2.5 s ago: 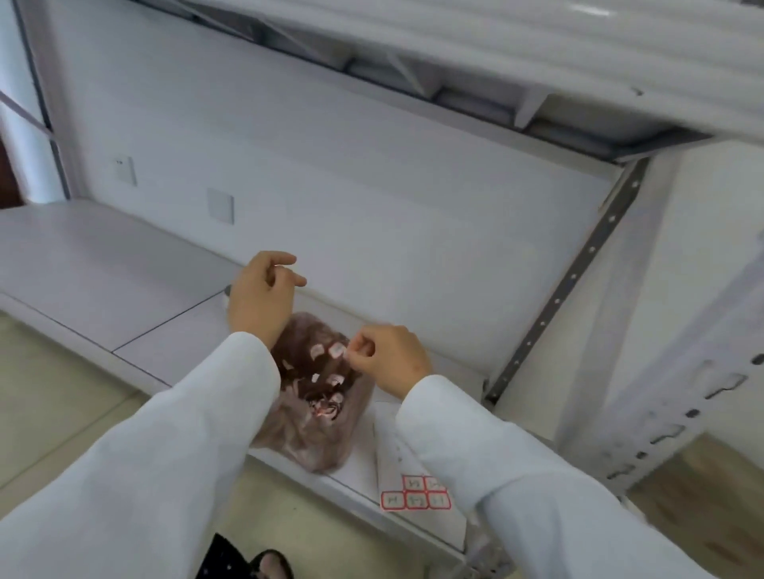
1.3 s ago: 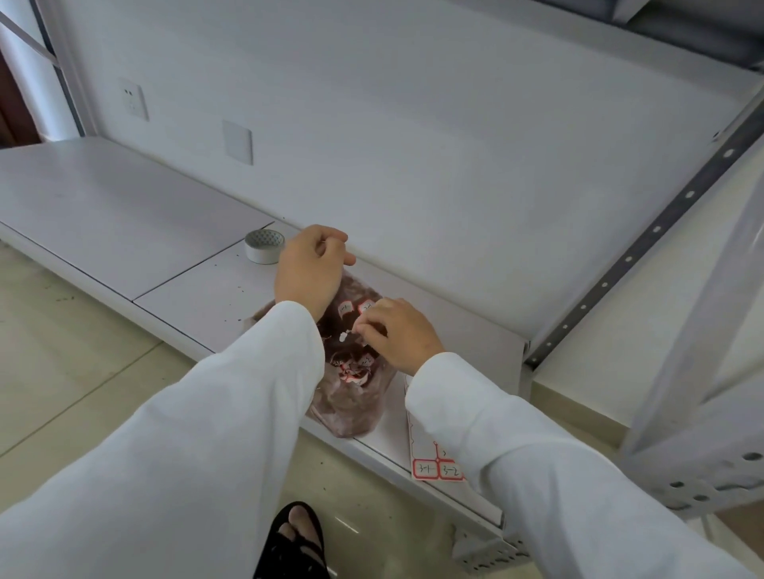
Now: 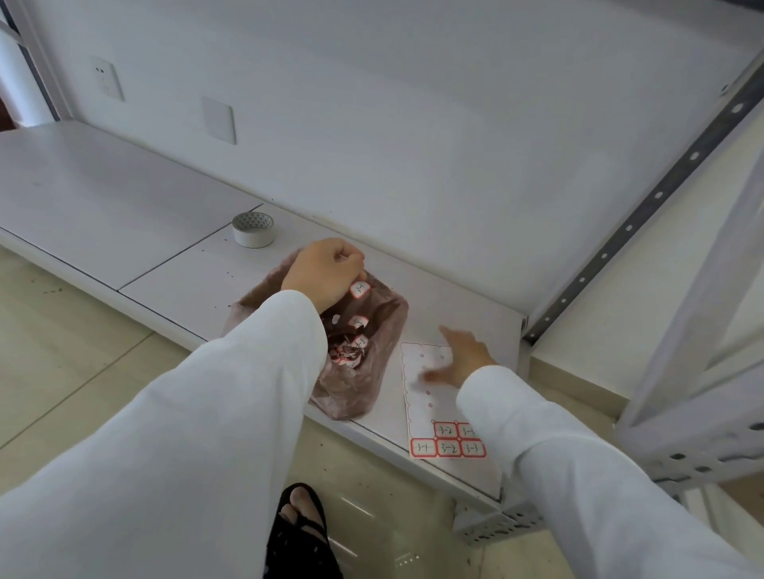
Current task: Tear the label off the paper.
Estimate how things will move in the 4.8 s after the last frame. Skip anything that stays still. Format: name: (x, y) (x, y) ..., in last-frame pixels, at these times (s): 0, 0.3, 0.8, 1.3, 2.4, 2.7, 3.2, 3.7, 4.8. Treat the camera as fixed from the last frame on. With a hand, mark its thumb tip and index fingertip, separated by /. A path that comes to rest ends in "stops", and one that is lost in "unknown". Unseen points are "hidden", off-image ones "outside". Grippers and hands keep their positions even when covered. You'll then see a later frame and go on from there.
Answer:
white label backing sheet: (438, 400) (439, 402) (471, 328) (646, 335) (583, 338) (554, 336) (512, 348) (469, 397) (579, 481)
red-bordered 3-2 label: (445, 430) (450, 423) (462, 309) (567, 311) (544, 314) (524, 312) (484, 278) (492, 306) (552, 261)
left hand: (355, 258)/(366, 263) (378, 264)/(389, 269) (453, 309)/(453, 296) (570, 331)/(539, 314) (533, 309)/(527, 322) (499, 302)/(504, 317) (451, 266)/(457, 280) (474, 283)/(453, 294) (475, 254)/(485, 257)
right hand: (419, 375)/(442, 329) (453, 450)/(444, 392) (471, 308)/(459, 308) (550, 305)/(533, 305) (542, 303)/(511, 317) (525, 304)/(498, 316) (523, 354)/(496, 351) (487, 380)/(475, 380) (567, 273)/(573, 277)

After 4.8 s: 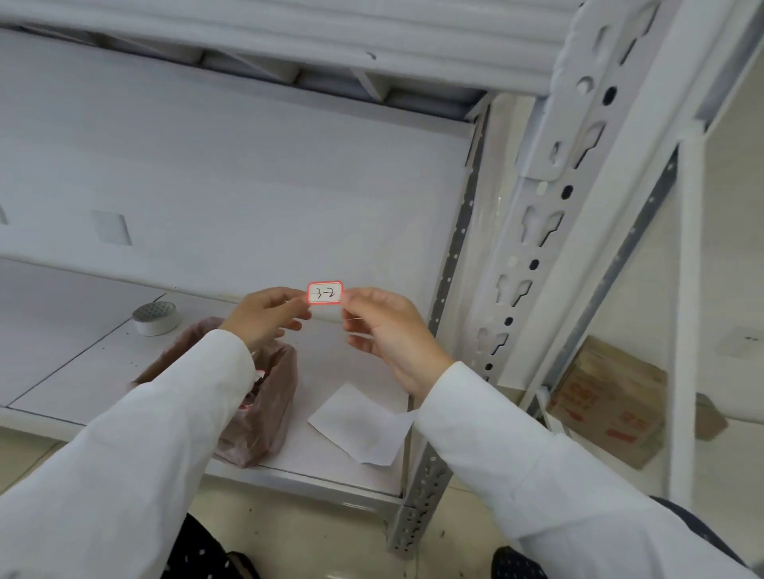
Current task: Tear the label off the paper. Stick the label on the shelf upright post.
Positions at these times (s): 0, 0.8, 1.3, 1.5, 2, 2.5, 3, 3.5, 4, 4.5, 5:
red-bordered 3-2 label: (325, 293) outside outside outside outside outside outside outside outside outside outside
left hand: (308, 298)/(312, 299) outside/(595, 13) outside outside outside outside outside outside outside outside outside/(585, 2)
right hand: (340, 298)/(337, 299) outside outside outside outside outside outside outside/(605, 24) outside/(606, 7) outside outside

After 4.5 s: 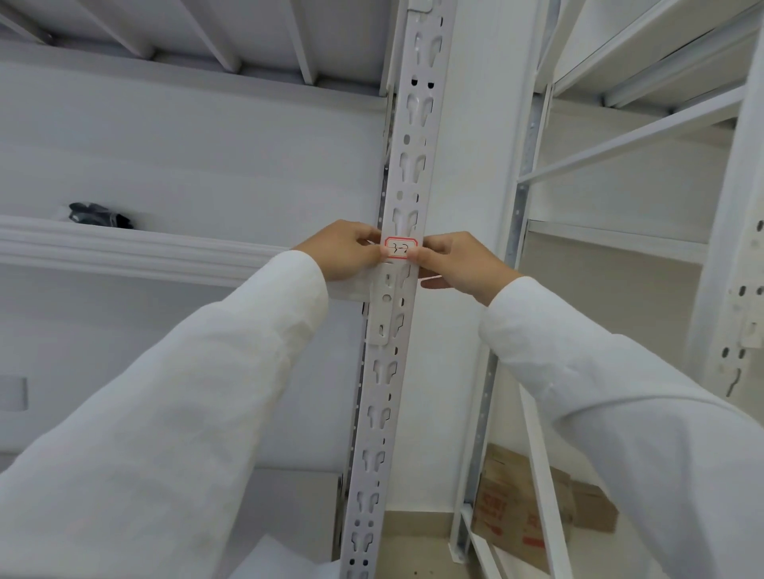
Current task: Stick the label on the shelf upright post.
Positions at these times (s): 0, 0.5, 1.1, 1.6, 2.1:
left hand: (389, 246)/(392, 247) (391, 227)/(379, 261) (414, 242)/(392, 250) (408, 253)/(389, 247) (383, 245)/(392, 243)
right hand: (405, 245)/(397, 254) (407, 247)/(399, 254) (414, 237)/(397, 256) (400, 251)/(396, 252) (416, 266)/(396, 263)

